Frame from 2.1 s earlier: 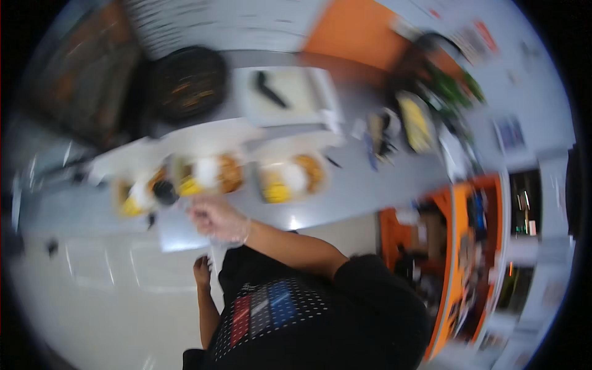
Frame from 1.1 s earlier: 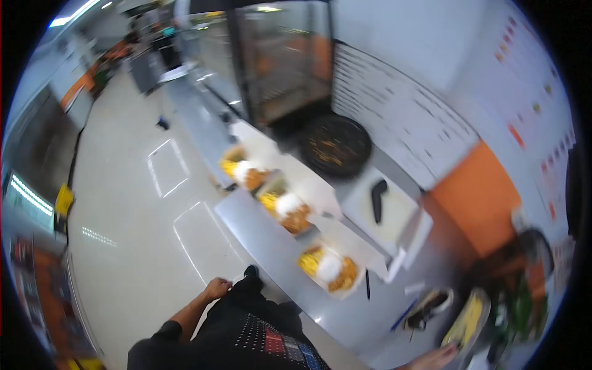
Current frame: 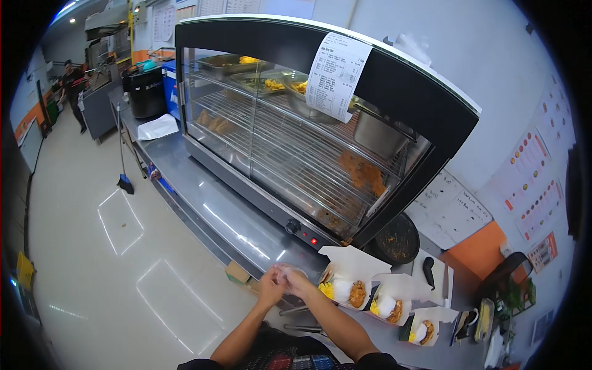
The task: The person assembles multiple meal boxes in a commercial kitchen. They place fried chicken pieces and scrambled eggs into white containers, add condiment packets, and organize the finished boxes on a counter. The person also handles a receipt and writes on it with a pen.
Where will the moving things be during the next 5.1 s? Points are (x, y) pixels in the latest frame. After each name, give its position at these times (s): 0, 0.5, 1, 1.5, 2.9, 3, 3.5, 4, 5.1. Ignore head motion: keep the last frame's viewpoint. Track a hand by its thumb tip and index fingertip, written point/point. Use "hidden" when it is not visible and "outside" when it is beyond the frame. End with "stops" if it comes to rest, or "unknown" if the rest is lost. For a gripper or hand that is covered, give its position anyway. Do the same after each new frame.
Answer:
white paper receipt: (335, 77) (335, 77) (326, 80) (385, 358) (430, 346) stops
black pen: hidden hidden hidden hidden (432, 323) (434, 325) (440, 357) stops
left hand: (284, 274)/(283, 274) (268, 241)/(267, 241) (294, 268)/(296, 251) (280, 234)/(274, 223) (420, 362)/(425, 355) stops
right hand: (277, 266)/(272, 267) (270, 274)/(271, 254) (309, 119)/(331, 86) outside/(392, 362) (432, 329)/(432, 326) (434, 332)/(435, 328) (428, 351)/(431, 350) stops

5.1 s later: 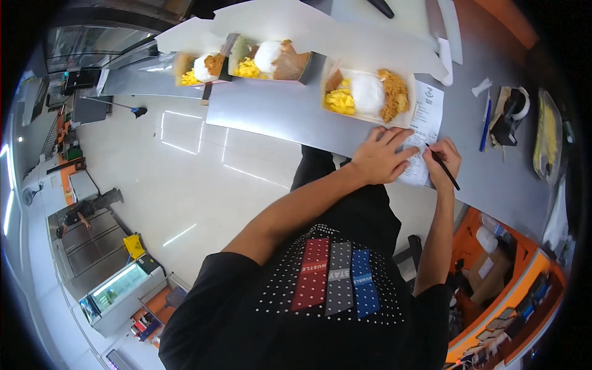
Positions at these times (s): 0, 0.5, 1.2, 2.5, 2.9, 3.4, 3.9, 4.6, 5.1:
black pen: (443, 166) (442, 167) (442, 166) (446, 170) (436, 174) (442, 176) (437, 177) (444, 184) (437, 180)
left hand: (406, 165)/(416, 150) (404, 162)/(414, 147) (404, 162)/(414, 147) (405, 161)/(412, 142) (404, 159)/(412, 135) stops
right hand: (427, 150)/(432, 150) (426, 150)/(431, 148) (428, 148)/(431, 150) (433, 148)/(438, 149) (421, 157)/(426, 156) (427, 155)/(432, 156) (422, 157)/(427, 160) (429, 164)/(434, 162) (421, 163)/(426, 161)

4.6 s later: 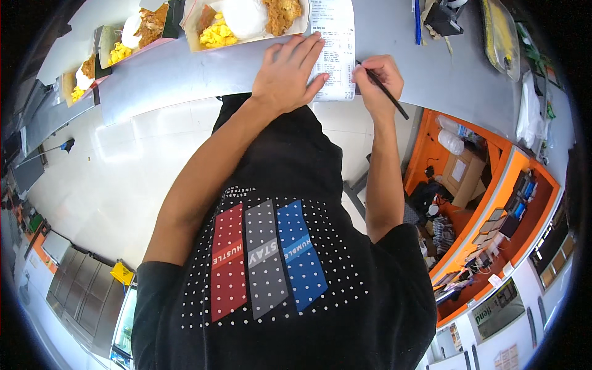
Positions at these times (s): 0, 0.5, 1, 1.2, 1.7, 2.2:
black pen: (383, 90) (372, 87) stops

